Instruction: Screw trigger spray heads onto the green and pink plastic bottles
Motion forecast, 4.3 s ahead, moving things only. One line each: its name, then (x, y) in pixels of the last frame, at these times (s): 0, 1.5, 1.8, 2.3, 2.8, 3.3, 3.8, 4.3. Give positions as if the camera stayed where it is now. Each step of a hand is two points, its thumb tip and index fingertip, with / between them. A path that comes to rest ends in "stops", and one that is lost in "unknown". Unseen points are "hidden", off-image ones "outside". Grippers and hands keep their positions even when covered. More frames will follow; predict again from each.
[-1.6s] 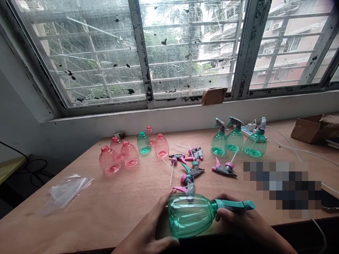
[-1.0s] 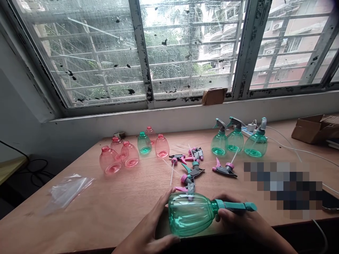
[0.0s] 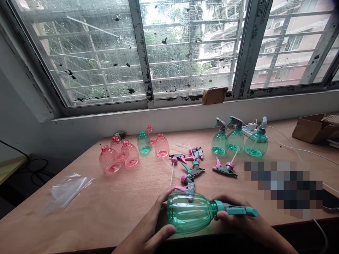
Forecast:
green plastic bottle: (190, 212) (191, 213) (190, 213) (191, 213) (192, 216) (190, 218) (189, 216) (189, 219)
left hand: (174, 228)/(173, 190) (177, 237)/(175, 191) (173, 225)/(172, 188) (178, 238)/(173, 189) (178, 241)/(177, 195) (178, 237)/(179, 194) (178, 244)/(176, 192) (180, 251)/(177, 194)
right hand: (215, 214)/(212, 210) (214, 212)/(213, 213) (215, 213)/(212, 212) (215, 211)/(213, 212) (216, 211)/(211, 208) (217, 218)/(210, 212) (216, 214)/(212, 212) (218, 221)/(213, 215)

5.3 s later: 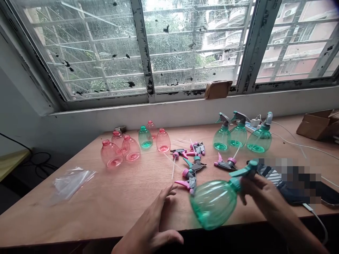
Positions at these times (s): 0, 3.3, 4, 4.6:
green plastic bottle: (214, 203) (250, 145) stops
teal and grey spray head: (245, 174) (254, 124) stops
green plastic bottle: (145, 138) hidden (151, 159) (168, 184)
teal and grey spray head: (196, 167) (196, 167) (196, 167) (204, 178)
right hand: (238, 177)/(237, 184) (223, 163)/(225, 150) (207, 184)/(199, 174) (206, 184)/(199, 172)

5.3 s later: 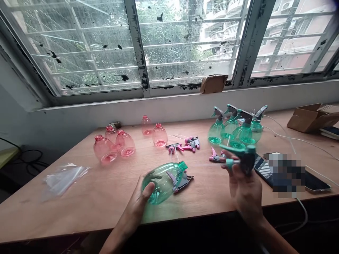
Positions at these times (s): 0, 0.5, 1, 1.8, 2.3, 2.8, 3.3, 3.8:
green plastic bottle: (162, 183) (166, 188) (175, 188) (182, 192) (180, 192) (182, 193) stops
teal and grey spray head: (245, 157) (234, 160) (215, 174) (219, 176) stops
left hand: (153, 178)/(158, 173) (158, 183)/(161, 173) (169, 195)/(163, 176) (174, 214)/(169, 174) (170, 203)/(165, 174) (171, 206)/(165, 174) stops
right hand: (232, 165)/(230, 160) (232, 162)/(223, 159) (202, 183)/(200, 177) (204, 181)/(203, 181) (203, 183)/(202, 182) stops

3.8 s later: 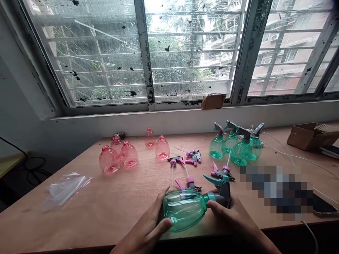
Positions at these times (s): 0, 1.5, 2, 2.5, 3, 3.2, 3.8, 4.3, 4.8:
left hand: (173, 221)/(171, 187) (174, 232)/(169, 186) (174, 223)/(169, 187) (171, 218)/(168, 187) (169, 217)/(169, 187) (175, 238)/(169, 188) (174, 242)/(168, 187) (175, 239)/(170, 188) (174, 229)/(168, 186)

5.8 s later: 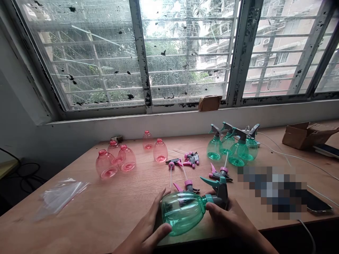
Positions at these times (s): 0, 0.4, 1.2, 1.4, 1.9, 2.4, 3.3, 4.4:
left hand: (169, 224)/(165, 189) (170, 225)/(167, 190) (170, 223)/(168, 191) (172, 241)/(168, 191) (170, 225)/(167, 192) (174, 238)/(169, 192) (170, 228)/(169, 193) (173, 230)/(171, 194)

